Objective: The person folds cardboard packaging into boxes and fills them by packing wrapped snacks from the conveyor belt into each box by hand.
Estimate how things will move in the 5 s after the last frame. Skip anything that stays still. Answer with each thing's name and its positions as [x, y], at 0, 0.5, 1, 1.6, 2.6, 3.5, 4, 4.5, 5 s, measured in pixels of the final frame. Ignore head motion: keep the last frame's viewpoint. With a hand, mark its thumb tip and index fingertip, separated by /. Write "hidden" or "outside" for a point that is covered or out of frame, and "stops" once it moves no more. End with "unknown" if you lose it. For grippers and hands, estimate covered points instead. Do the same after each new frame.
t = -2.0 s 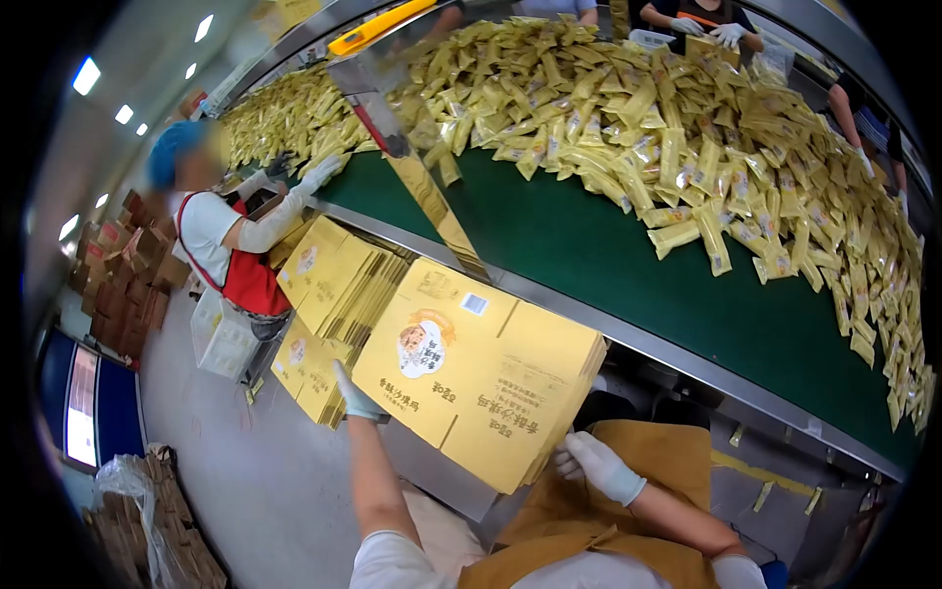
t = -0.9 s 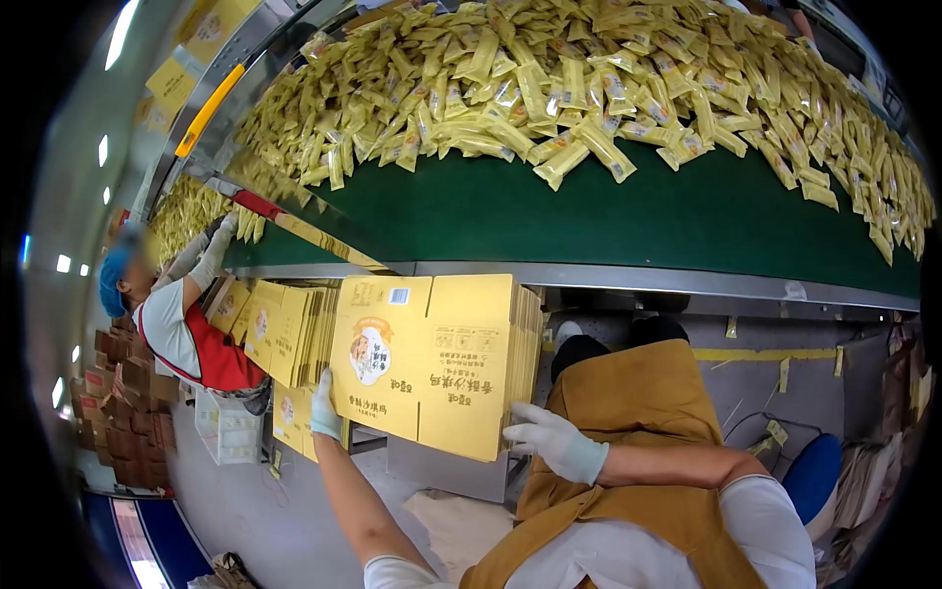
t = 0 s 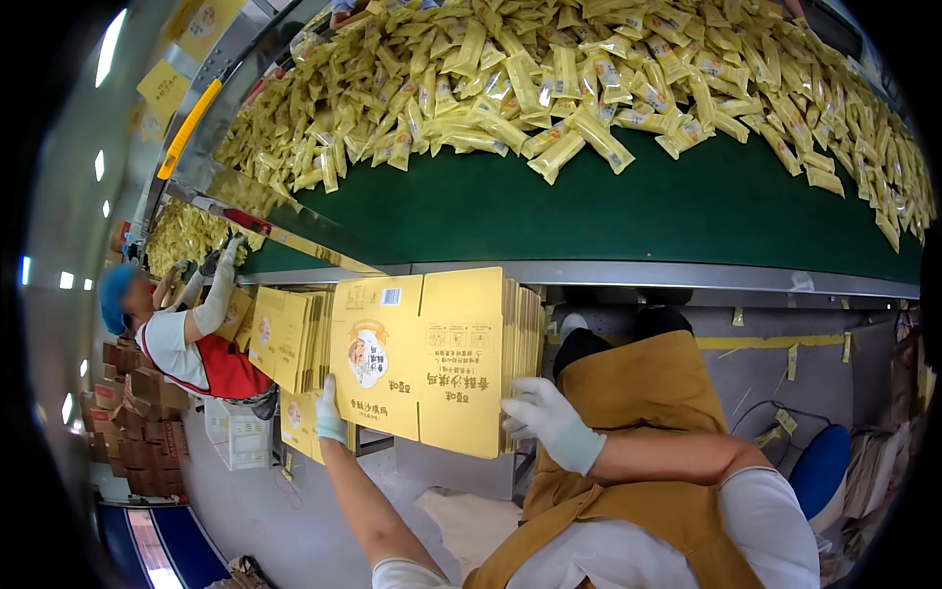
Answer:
stack of flat yellow cartons: [427, 359] [426, 362] [421, 364] [421, 366] [417, 368] [593, 254] [672, 194] [666, 201] [709, 360]
left hand: [329, 375]/[342, 374] [329, 370]/[338, 371] [333, 333]/[341, 341] [334, 333]/[344, 341] [337, 332]/[339, 342] [414, 305]/[423, 273] [536, 212]/[534, 191] [535, 207]/[534, 188] [611, 337]/[597, 331]
right hand: [504, 403]/[514, 384] [536, 407]/[520, 390] [541, 395]/[522, 386] [541, 388]/[527, 380] [444, 386]/[474, 367] [753, 281]/[712, 208] [767, 253]/[764, 216] [754, 257]/[762, 232] [817, 326]/[787, 324]

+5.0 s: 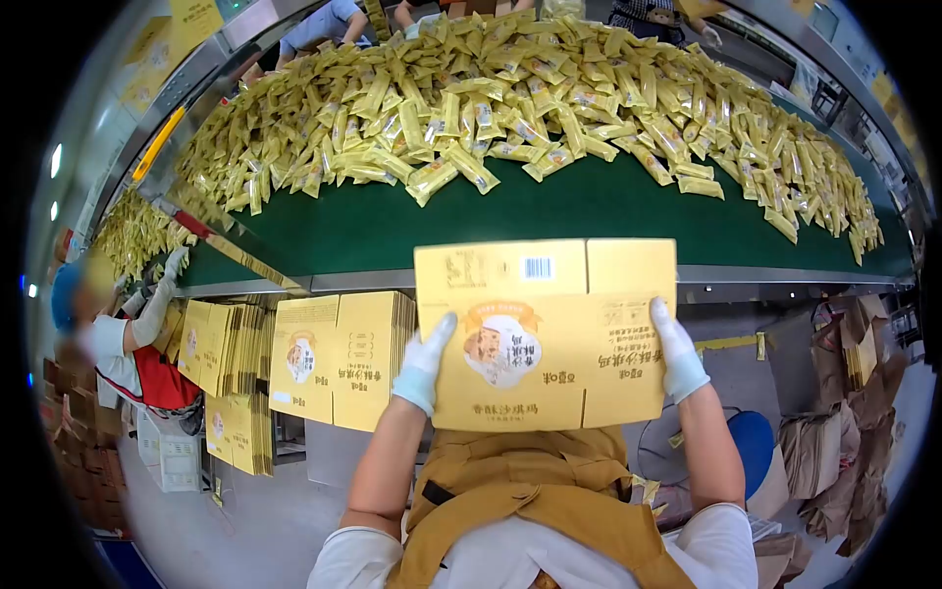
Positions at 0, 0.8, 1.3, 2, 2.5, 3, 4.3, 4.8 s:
stack of flat yellow cartons: [548, 336] [532, 366] [531, 361] stops
left hand: [451, 316]/[451, 320] [460, 346]/[460, 364] [455, 324]/[471, 334] [476, 305]/[486, 319] [468, 315]/[465, 322] [453, 312]/[447, 322] [465, 281]/[451, 253] [410, 119]/[390, 118]
right hand: [658, 298]/[636, 305] [616, 335]/[600, 351] [621, 324]/[601, 332] [639, 316]/[618, 325] [627, 322]/[612, 330] [613, 317]/[599, 324] [654, 274]/[663, 263] [701, 141]/[702, 141]

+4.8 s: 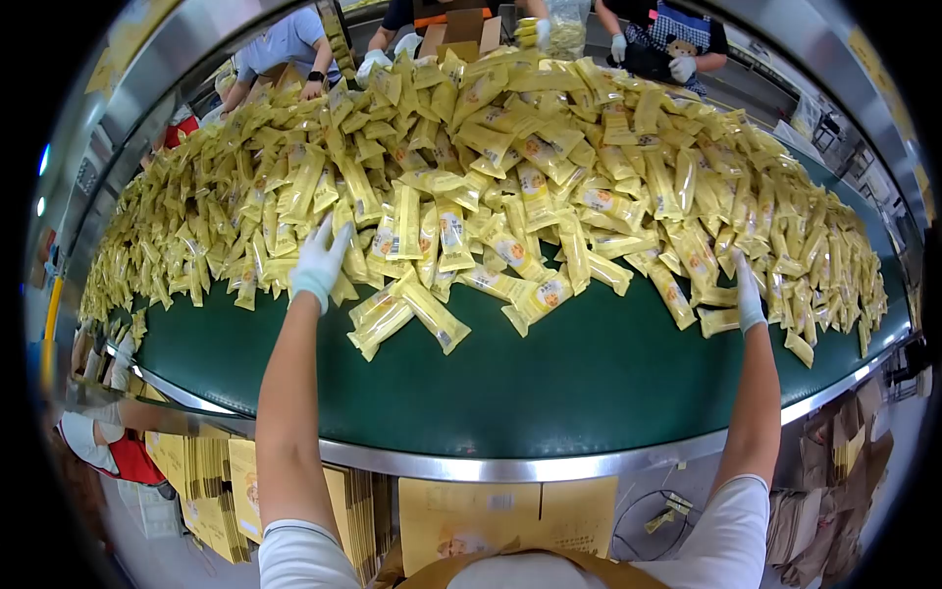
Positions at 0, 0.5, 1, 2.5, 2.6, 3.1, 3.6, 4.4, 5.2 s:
stack of flat yellow cartons: [508, 518] [508, 518] [508, 518] [508, 521] [507, 520] [504, 511] [501, 523] [504, 523] outside
yellow cardboard box: hidden hidden hidden hidden hidden hidden hidden [500, 538] outside
left hand: [350, 229]/[327, 217] [441, 250]/[420, 220] [466, 310]/[436, 266] [433, 507]/[395, 475] [433, 506]/[394, 478] [425, 489]/[407, 471] [421, 503]/[384, 479] [431, 504]/[391, 480] outside
right hand: [736, 259]/[733, 250] [628, 236]/[648, 222] [562, 309]/[582, 284] [598, 493]/[627, 478] [590, 496]/[615, 475] [594, 488]/[585, 482] [593, 491]/[586, 485] [587, 501]/[605, 481] [714, 562]/[698, 513]

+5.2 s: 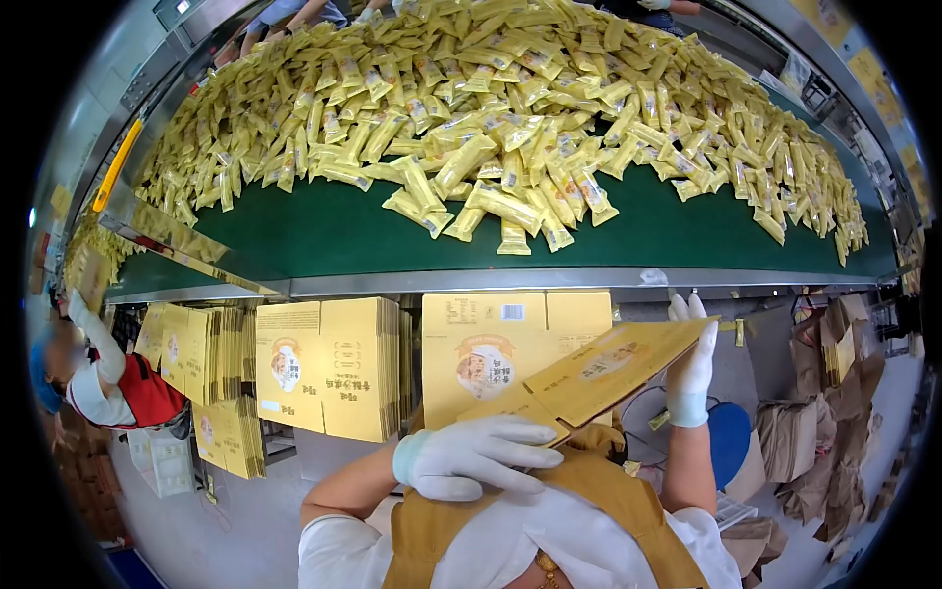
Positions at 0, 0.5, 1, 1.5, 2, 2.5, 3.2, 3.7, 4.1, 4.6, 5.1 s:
yellow cardboard box: [589, 383] [605, 388] [531, 370] [519, 349] [544, 373] [524, 357] [544, 353] [531, 362] [519, 359] [522, 351] [522, 351]
left hand: [476, 496]/[532, 485] [482, 492]/[524, 460] [498, 421]/[478, 419] [514, 425]/[499, 416] [527, 365]/[523, 311] [534, 425]/[541, 320] [489, 363]/[477, 357] [479, 358]/[457, 366] [461, 355]/[449, 336] [521, 238]/[505, 184] [476, 248]/[472, 205]
right hand: [718, 323]/[692, 295] [662, 359]/[666, 322] [603, 365]/[601, 341] [559, 379]/[567, 357] [566, 372]/[624, 270] [625, 300]/[598, 280] [587, 366]/[621, 309] [577, 372]/[605, 320] [589, 362]/[580, 353] [532, 231]/[537, 167] [562, 243]/[559, 205]

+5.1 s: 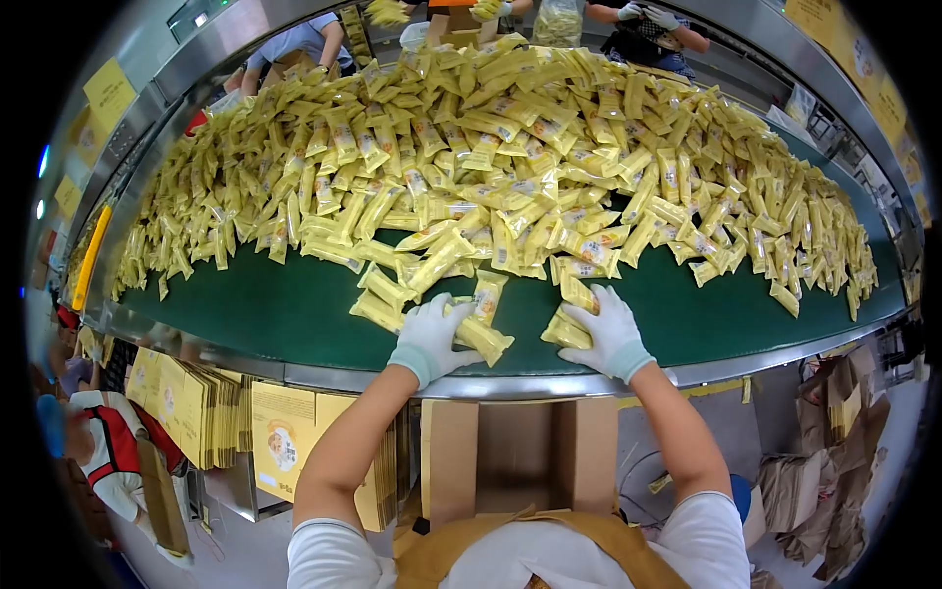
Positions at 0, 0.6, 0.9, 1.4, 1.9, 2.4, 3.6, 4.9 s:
bunch of yellow wrapped snacks: [474, 324] [480, 297] [468, 298] [445, 310] [447, 340] [459, 287] [493, 449] [518, 431]
bunch of yellow wrapped snacks: [574, 317] [586, 334] [597, 303] [596, 302] [585, 319] [568, 281] hidden [516, 487]
left hand: [476, 357]/[472, 308] [498, 315]/[469, 298] [479, 323]/[449, 304] [431, 329]/[430, 302] [460, 373]/[428, 305] [473, 317]/[441, 264] [490, 383]/[525, 406] [448, 359]/[459, 358]
right hand: [568, 350]/[568, 307] [600, 352]/[613, 330] [602, 330]/[615, 306] [611, 313]/[615, 296] [594, 355]/[604, 297] [568, 318]/[581, 264] [532, 498]/[507, 459] [619, 320]/[601, 316]

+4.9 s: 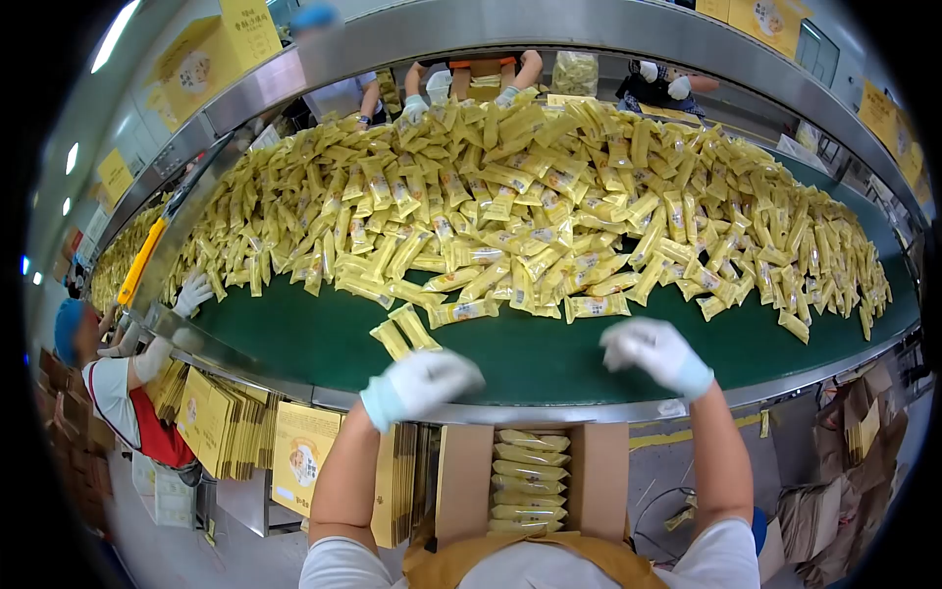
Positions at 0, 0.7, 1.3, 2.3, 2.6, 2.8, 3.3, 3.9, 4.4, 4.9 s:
bunch of yellow wrapped snacks: hidden [460, 338] [464, 355] [455, 345] [460, 348] [458, 361] [467, 371] [489, 371] [457, 352] [531, 466]
bunch of yellow wrapped snacks: hidden [595, 320] [623, 367] [611, 332] [613, 348] [617, 359] [595, 331] [595, 365] [621, 357] hidden
left hand: [467, 380]/[477, 381] [502, 380]/[498, 337] [473, 388]/[467, 356] [451, 368]/[439, 344] [443, 363]/[440, 344] [461, 383]/[449, 343] [462, 403]/[467, 343] [477, 409]/[488, 348] [474, 383]/[446, 328] [529, 502]/[551, 435]
right hand: [619, 347]/[604, 345] [568, 338]/[583, 301] [610, 408]/[606, 381] [621, 343]/[619, 319] [629, 349]/[624, 335] [621, 389]/[625, 342] [611, 358]/[598, 311] [602, 397]/[599, 345] [606, 416]/[636, 323] [535, 527]/[513, 494]

